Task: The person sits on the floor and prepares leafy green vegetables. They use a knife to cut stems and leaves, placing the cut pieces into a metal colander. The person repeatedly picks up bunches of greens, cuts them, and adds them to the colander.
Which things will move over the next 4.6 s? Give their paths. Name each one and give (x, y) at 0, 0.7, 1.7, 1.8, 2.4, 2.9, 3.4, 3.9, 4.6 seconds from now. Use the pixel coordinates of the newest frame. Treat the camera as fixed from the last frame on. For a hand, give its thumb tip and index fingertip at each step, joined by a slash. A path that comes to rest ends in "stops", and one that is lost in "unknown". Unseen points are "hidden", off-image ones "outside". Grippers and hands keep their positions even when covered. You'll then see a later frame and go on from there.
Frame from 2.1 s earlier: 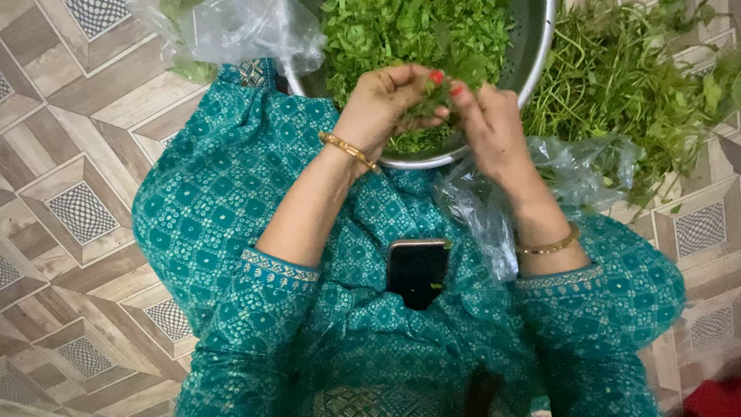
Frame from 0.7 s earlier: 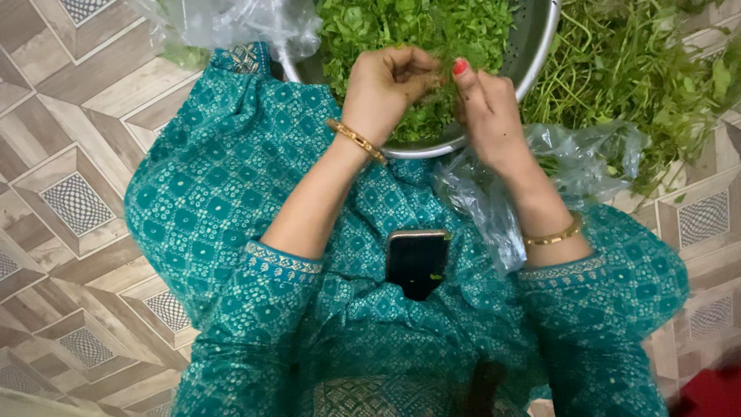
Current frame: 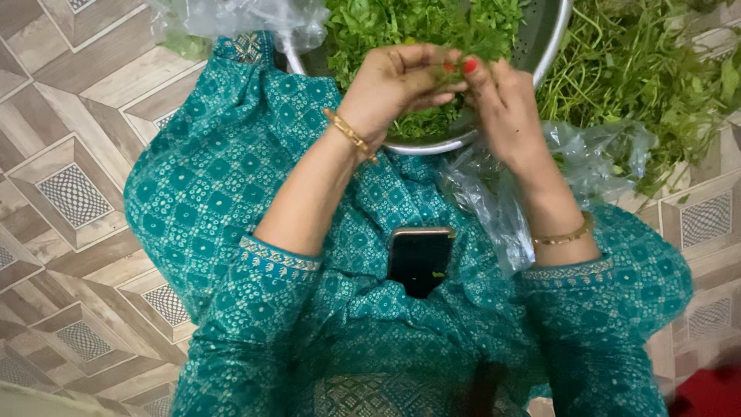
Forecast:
blue-handled knife: hidden hidden hidden hidden hidden hidden hidden (486, 70) (462, 65)
left hand: (442, 74)/(455, 56) (424, 62)/(431, 35) (443, 75)/(447, 55) (441, 75)/(446, 61) (444, 77)/(453, 62) (437, 71)/(447, 55) (449, 76)/(454, 65) (402, 51)/(414, 23) (455, 66)/(453, 59)
right hand: (470, 63)/(463, 89) (452, 81)/(467, 103) (462, 80)/(468, 89) (460, 78)/(469, 95) (475, 66)/(476, 112) (462, 81)/(462, 92) (470, 72)/(470, 116) (464, 79)/(496, 79) (457, 93)/outside

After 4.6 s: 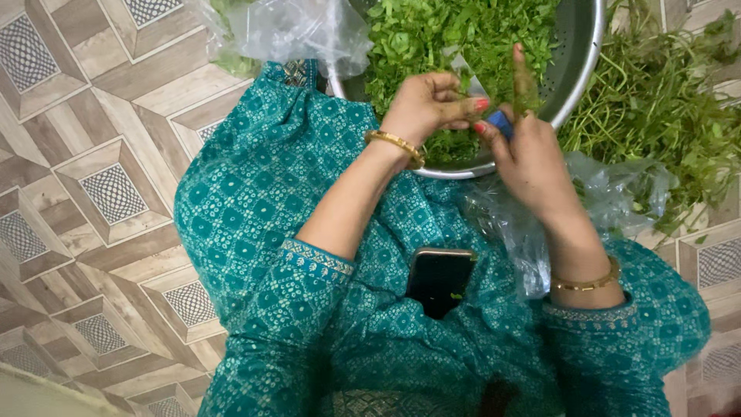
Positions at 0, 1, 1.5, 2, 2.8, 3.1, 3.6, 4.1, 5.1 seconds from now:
blue-handled knife: (486, 102) (503, 62) (568, 88) (597, 84) (607, 157) (642, 161) (666, 169) outside outside
clear plastic bag of long-stemmed greens: (563, 206) (563, 206) (563, 206) (563, 206) (543, 194) (559, 189) (580, 206) (666, 255) (666, 255)
bunch of feathery green sprigs: hidden hidden hidden hidden hidden (550, 178) (582, 149) (628, 180) (654, 191)
left hand: (478, 102)/(476, 95) (500, 124)/(523, 107) (440, 89)/(456, 55) (443, 59)/(459, 39) (546, 190)/(545, 192) (537, 168)/(532, 171) (604, 161)/(620, 155) (605, 191)/(610, 174) (656, 196)/(668, 193)
right hand: (480, 126)/(520, 47) (493, 132)/(499, 101) (508, 122)/(529, 97) (585, 129)/(567, 94) (595, 176)/(620, 158) (625, 188)/(648, 168) (623, 187)/(666, 171) (723, 177)/(732, 177) outside

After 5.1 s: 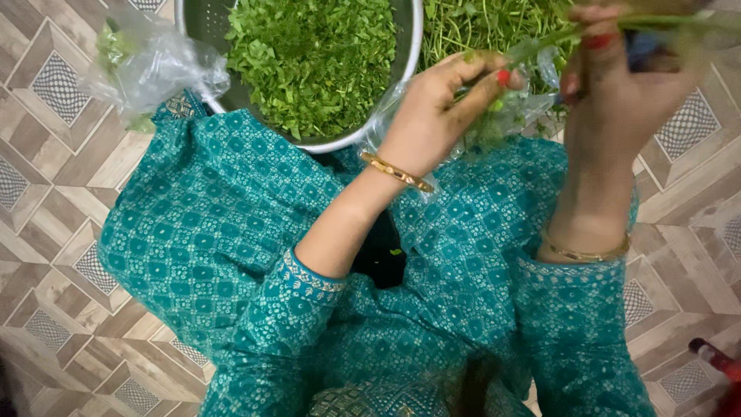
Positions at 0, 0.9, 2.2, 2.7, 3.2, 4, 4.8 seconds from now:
blue-handled knife: (644, 44) outside (524, 59) (547, 46) (596, 27) (594, 27) (684, 39)
bunch of feathery green sprigs: (492, 83) (454, 27) (422, 95) (411, 97) (444, 107) (472, 63) (416, 97)
long green stalk: hidden hidden (507, 128) (497, 62) (528, 43) (572, 18) (656, 14)
left hand: (496, 87)/(511, 80) (444, 0)/outside (436, 69)/(441, 70) (418, 53)/(435, 53) (452, 119)/(440, 116) (484, 68)/(485, 49) (401, 37)/(416, 46)
right hand: (596, 28)/(604, 22) (557, 3)/outside (477, 96)/(479, 59) (501, 67)/(500, 56) (555, 17)/(564, 18) (545, 20)/(540, 29) (668, 18)/(644, 21)

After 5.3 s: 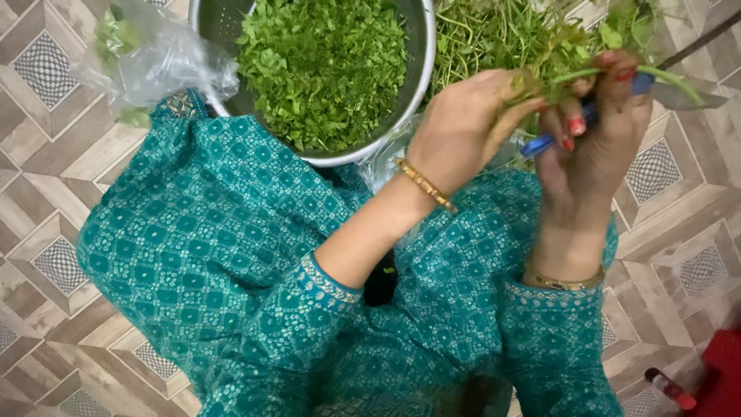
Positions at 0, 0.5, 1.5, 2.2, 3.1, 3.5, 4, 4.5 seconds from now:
blue-handled knife: (639, 81) (603, 52) (537, 84) (497, 101) (524, 102) (685, 65) (668, 65) (582, 73)
bunch of feathery green sprigs: (515, 90) (428, 117) (398, 100) (433, 145) (434, 124) (428, 113) (497, 81) (474, 148)
left hand: (540, 106)/(539, 80) (443, 111)/(440, 101) (418, 95)/(416, 83) (449, 104)/(460, 119) (443, 104)/(444, 110) (441, 94)/(451, 89) (509, 84)/(531, 59) (495, 122)/(504, 108)
right hand: (628, 84)/(604, 87) (571, 52)/(562, 54) (497, 102)/(494, 100) (464, 113)/(473, 95) (504, 129)/(521, 122) (639, 48)/(633, 48) (638, 49)/(624, 57) (531, 69)/(528, 68)

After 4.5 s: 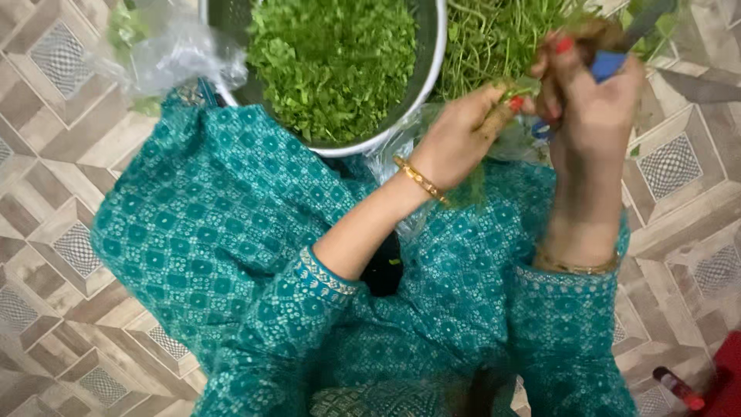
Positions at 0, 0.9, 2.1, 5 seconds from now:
blue-handled knife: (611, 60) (534, 43) (591, 37) (534, 68)
bunch of feathery green sprigs: (486, 139) (453, 97) (478, 129) (428, 141)
left hand: (511, 112)/(520, 96) (497, 40)/(481, 17) (514, 66)/(522, 81) (429, 149)/(429, 131)
right hand: (554, 54)/(551, 54) (514, 64)/(542, 59) (541, 37)/(541, 26) (499, 73)/(519, 51)

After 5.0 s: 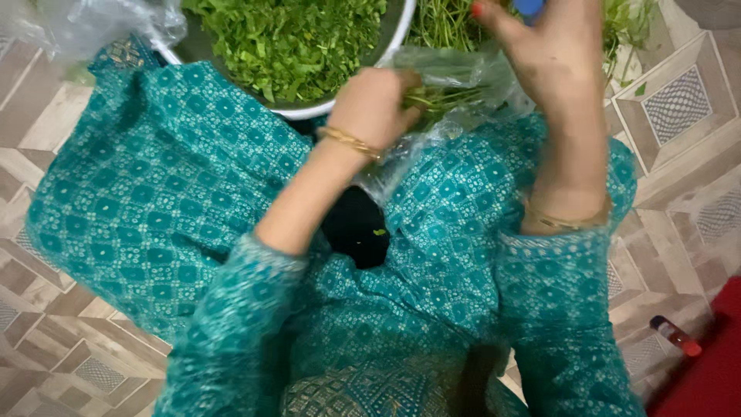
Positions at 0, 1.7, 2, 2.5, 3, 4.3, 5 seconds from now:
blue-handled knife: (529, 6) outside (476, 19) (458, 34) (438, 56) outside (502, 36)
bunch of feathery green sprigs: (411, 102) (362, 72) (356, 46) (403, 97) (370, 112) (318, 16) outside
left hand: (413, 111)/(412, 90) (369, 23)/(360, 37) (367, 74)/outside (420, 86)/(429, 17) (386, 76)/(409, 96) (310, 9)/(331, 22) outside
right hand: (488, 14)/outside outside (434, 34)/(452, 8) (427, 56)/(429, 38) (401, 76)/(400, 60) (338, 32)/(336, 12) outside/(497, 36)

